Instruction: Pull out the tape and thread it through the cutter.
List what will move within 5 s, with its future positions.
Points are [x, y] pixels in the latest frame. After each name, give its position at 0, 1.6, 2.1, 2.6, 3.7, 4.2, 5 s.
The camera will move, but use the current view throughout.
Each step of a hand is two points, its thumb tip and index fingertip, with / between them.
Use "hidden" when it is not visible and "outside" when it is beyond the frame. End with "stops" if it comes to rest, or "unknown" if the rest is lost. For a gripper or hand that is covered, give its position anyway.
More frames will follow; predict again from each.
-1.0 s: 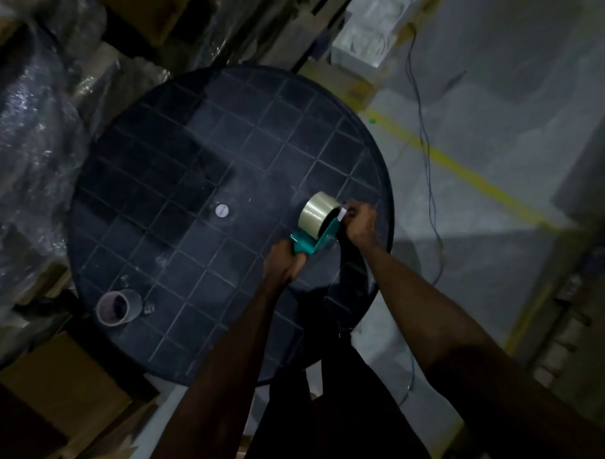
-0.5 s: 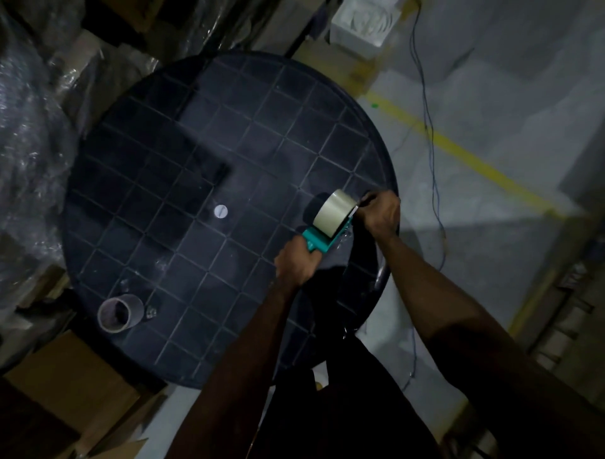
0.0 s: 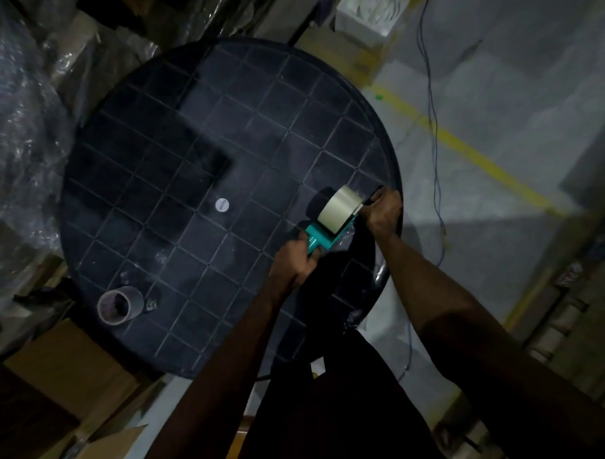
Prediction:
teal tape dispenser with tape roll: [333, 222] [285, 250] [232, 243] [205, 289] [210, 283] [201, 271] [200, 226]
left hand: [318, 251]/[305, 244] [268, 259]/[262, 265] [235, 250]/[236, 261] [207, 291]/[217, 298] [241, 308]/[238, 305] [219, 286]/[220, 280] [220, 242]/[226, 242]
right hand: [356, 208]/[370, 204] [347, 255]/[337, 231] [335, 256]/[331, 230] [232, 285]/[228, 289] [211, 279]/[220, 281] [212, 271]/[212, 266] [219, 245]/[219, 238]

